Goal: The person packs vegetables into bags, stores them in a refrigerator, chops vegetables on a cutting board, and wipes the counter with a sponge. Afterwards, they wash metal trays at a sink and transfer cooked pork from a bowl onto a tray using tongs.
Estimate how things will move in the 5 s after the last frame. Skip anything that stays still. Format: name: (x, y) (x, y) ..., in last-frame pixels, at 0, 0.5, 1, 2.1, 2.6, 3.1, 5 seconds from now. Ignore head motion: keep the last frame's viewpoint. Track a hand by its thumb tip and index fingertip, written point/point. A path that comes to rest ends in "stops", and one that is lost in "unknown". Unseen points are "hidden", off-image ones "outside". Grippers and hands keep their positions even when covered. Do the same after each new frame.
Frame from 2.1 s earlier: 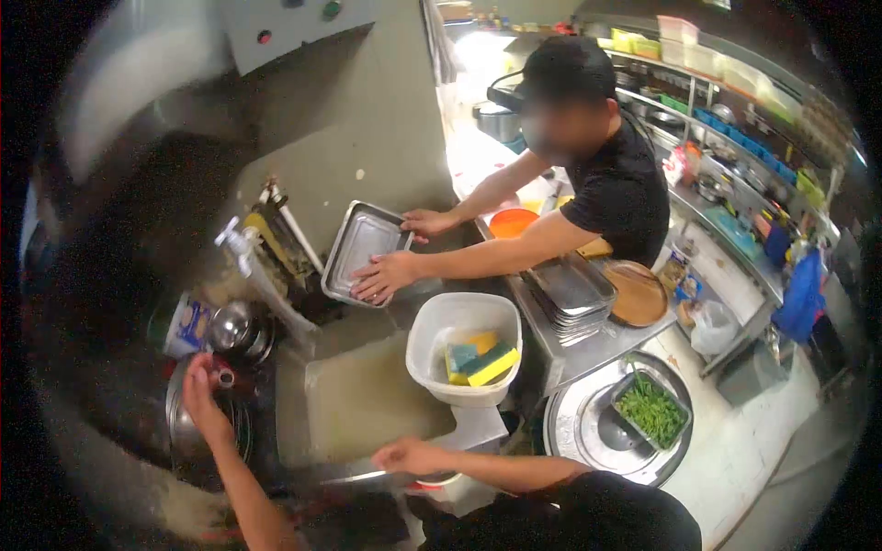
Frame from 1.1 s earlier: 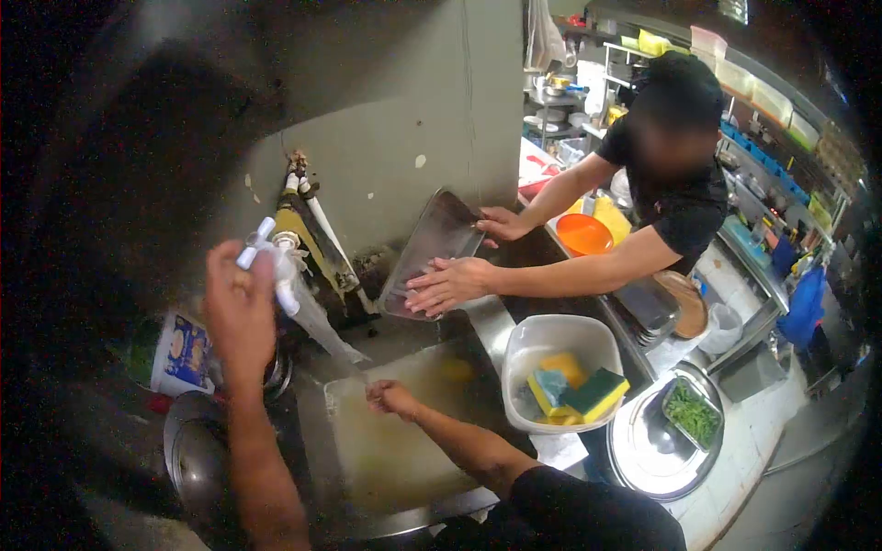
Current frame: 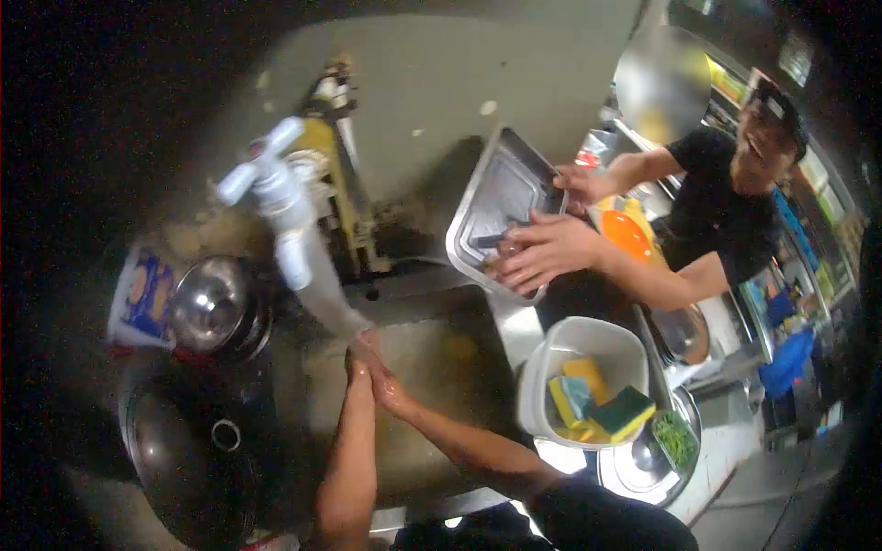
white plastic tap handle: (262, 160) (262, 160) (291, 154) (270, 163) (270, 163) hidden hidden
left hand: (364, 335)/(380, 331) (383, 346)/(383, 343) (300, 119)/(266, 94) (207, 327)/(184, 204) outside/(608, 530) (689, 537)/(681, 522) unknown
right hand: (361, 375)/(362, 346) (386, 344)/(385, 331) (350, 351)/(347, 361) outside/(530, 525) outside (688, 545)/(690, 535) unknown

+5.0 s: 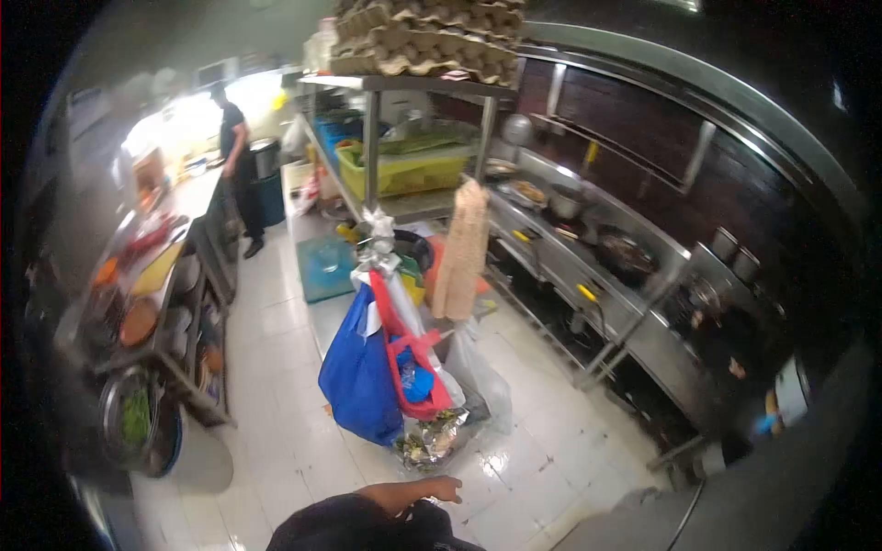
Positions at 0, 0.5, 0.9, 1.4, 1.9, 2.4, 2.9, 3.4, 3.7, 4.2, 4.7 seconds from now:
rectangular steel tray: hidden hidden hidden hidden hidden hidden (308, 99) (308, 99) (308, 99) (310, 101) (355, 102)

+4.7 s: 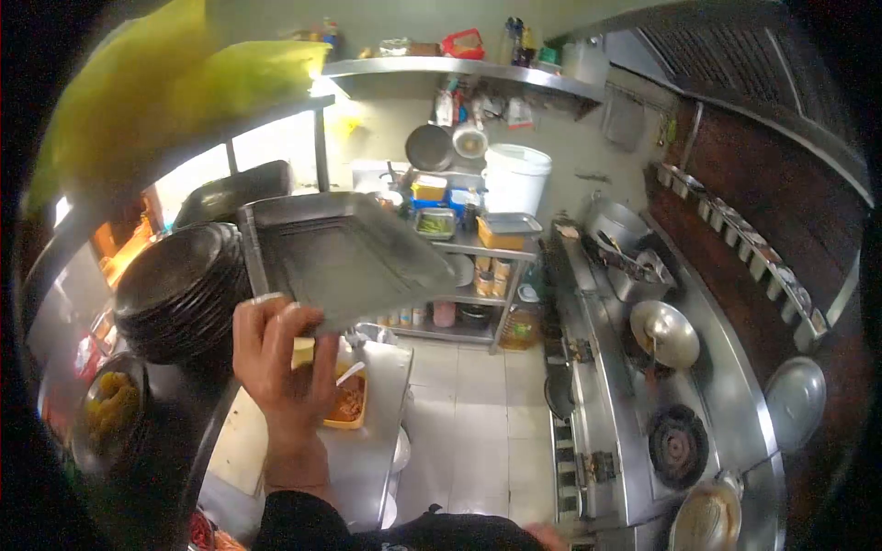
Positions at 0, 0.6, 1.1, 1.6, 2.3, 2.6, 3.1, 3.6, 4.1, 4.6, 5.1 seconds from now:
rectangular steel tray: (345, 259) (586, 444) (619, 499) (613, 522) (603, 493) (605, 470) (597, 445) (622, 419) stops
steel bowl of cooked pork: hidden hidden hidden hidden hidden hidden (690, 519) (656, 482) (665, 462) stops
slice of cooked pork belly: hidden hidden hidden hidden hidden hidden (692, 539) (657, 501) (666, 481) stops
left hand: (327, 329)/(313, 313) (496, 439)/(493, 407) (552, 468)/(557, 457) (589, 540)/(589, 532) (586, 510)/(586, 504) (586, 490)/(588, 481) (573, 452)/(575, 446) (603, 409)/(600, 405) (603, 376)/(601, 371) (565, 297)/(569, 289) (611, 332)/(612, 338)
right hand: (524, 527)/(523, 527) (598, 471)/(614, 449) (623, 544)/(638, 526) unknown

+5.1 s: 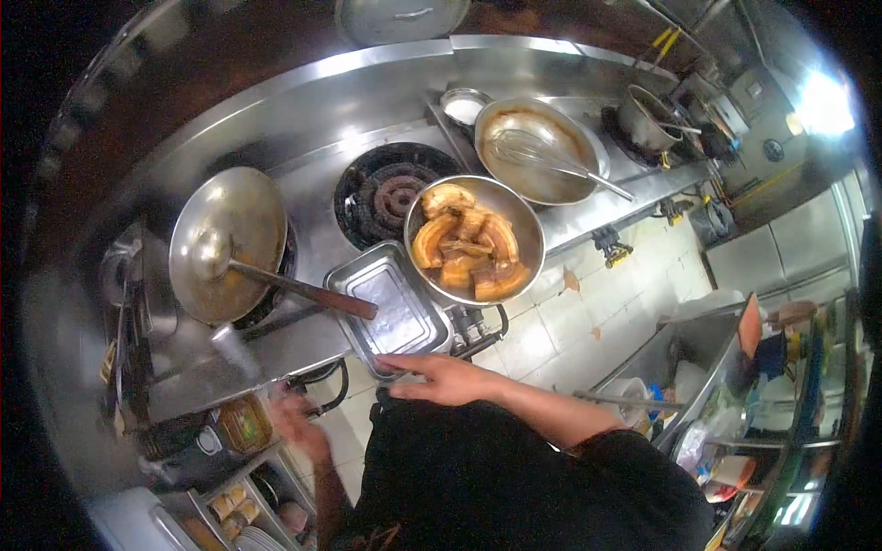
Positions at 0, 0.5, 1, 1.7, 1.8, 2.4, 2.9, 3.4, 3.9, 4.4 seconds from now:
rectangular steel tray: (389, 309) (389, 309) (389, 309) (380, 311) (376, 312) (368, 324) stops
metal tongs: (240, 355) (509, 229) (533, 243) (527, 248) (527, 243) (377, 281) (513, 214) (512, 236) (497, 230) (375, 295)
wooden-handled steel ladle: (283, 282) (283, 282) (250, 326) (242, 332) stops
slice of cooked pork belly: (502, 238) (502, 238) (502, 238) (485, 245) (485, 244) (362, 301) (351, 291) stops
slice of cooked pork belly: hidden hidden hidden hidden hidden hidden (476, 238) (473, 239) (461, 235) (355, 317)
left hand: (285, 406)/(285, 393) (356, 316)/(376, 303) (268, 397)/(287, 368) (379, 367)/(370, 362) (370, 369)/(358, 362) (342, 377)/(332, 365) stops
right hand: (398, 392)/(384, 357) (525, 266)/(523, 248) (560, 252)/(558, 246) (562, 250)/(558, 243) (564, 243)/(560, 236) (401, 245)/(399, 246) (541, 218)/(540, 209) (540, 243)/(540, 237) (533, 238)/(529, 225) (413, 273)/(408, 264)

